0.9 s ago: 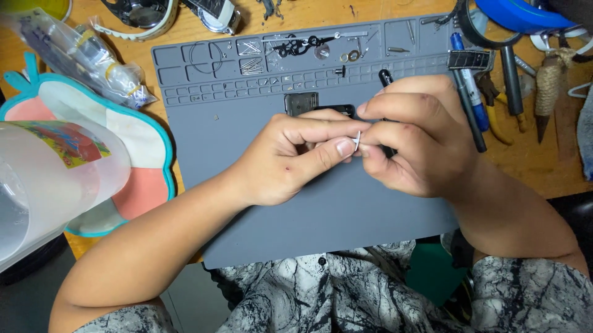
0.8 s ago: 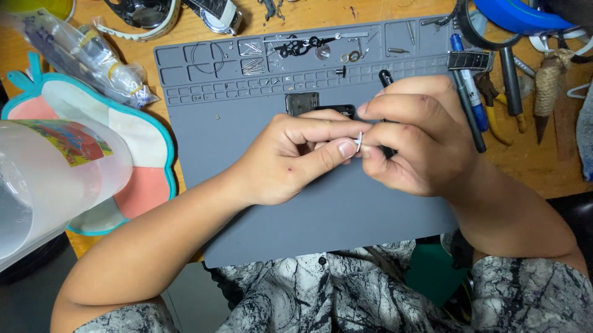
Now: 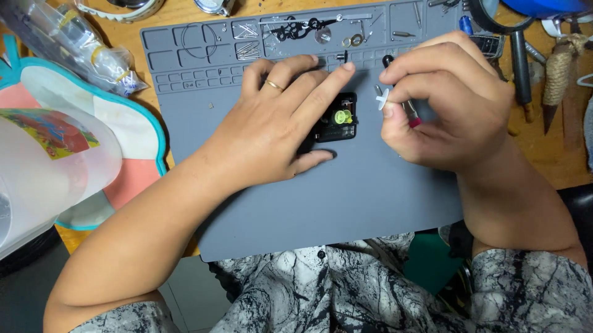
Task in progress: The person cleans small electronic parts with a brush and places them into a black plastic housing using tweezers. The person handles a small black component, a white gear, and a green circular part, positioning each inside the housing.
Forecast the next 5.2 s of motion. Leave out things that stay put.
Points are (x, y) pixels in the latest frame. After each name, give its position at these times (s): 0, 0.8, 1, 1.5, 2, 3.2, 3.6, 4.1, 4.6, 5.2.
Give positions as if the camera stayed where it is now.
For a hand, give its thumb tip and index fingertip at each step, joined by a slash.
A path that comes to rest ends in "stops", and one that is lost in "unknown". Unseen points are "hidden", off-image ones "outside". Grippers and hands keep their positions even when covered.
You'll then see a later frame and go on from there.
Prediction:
small white gear: (383, 99) (366, 105) (357, 106) (354, 114) (354, 117) hidden hidden hidden (361, 117) (358, 113)
black clock movement housing: (335, 117) (353, 119) (351, 123) (352, 124) (353, 122) (351, 126) (351, 126) (347, 131) (354, 124) (357, 121)
left hand: (328, 159)/(346, 67) (343, 142)/(345, 68) (343, 147)/(344, 70) (347, 145)/(346, 72) (348, 144)/(348, 75) (353, 142)/(353, 81) (352, 153)/(349, 80) (354, 152)/(356, 87) (355, 153)/(351, 83) (357, 147)/(352, 91)
right hand: (393, 90)/(393, 98) (380, 91)/(375, 99) (372, 97)/(368, 99) (371, 105)/(364, 107) (372, 111)/(364, 115) (374, 113)/(370, 115) (377, 101)/(366, 114) (371, 99)/(363, 110) (379, 107)/(375, 98) (388, 112)/(365, 112)

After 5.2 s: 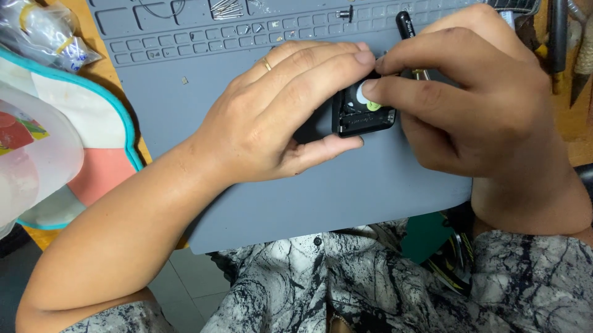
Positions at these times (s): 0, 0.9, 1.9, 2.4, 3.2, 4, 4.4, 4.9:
small white gear: (365, 93) (362, 72) (354, 70) (351, 75) (351, 76) (352, 77) (353, 75) (346, 79)
black clock movement housing: (365, 105) (367, 82) (361, 80) (359, 84) (357, 85) (359, 86) (359, 84) (353, 87)
left hand: (364, 137)/(360, 64) (357, 123)/(359, 52) (353, 122)/(350, 55) (353, 125)/(344, 62) (351, 122)/(352, 55) (353, 126)/(347, 61) (354, 124)/(344, 63) (351, 124)/(332, 67)
right hand: (404, 91)/(374, 91) (355, 124)/(393, 41) (347, 130)/(380, 48) (345, 131)/(378, 55) (346, 131)/(379, 56) (348, 130)/(381, 56) (352, 132)/(384, 53) (349, 138)/(373, 58)

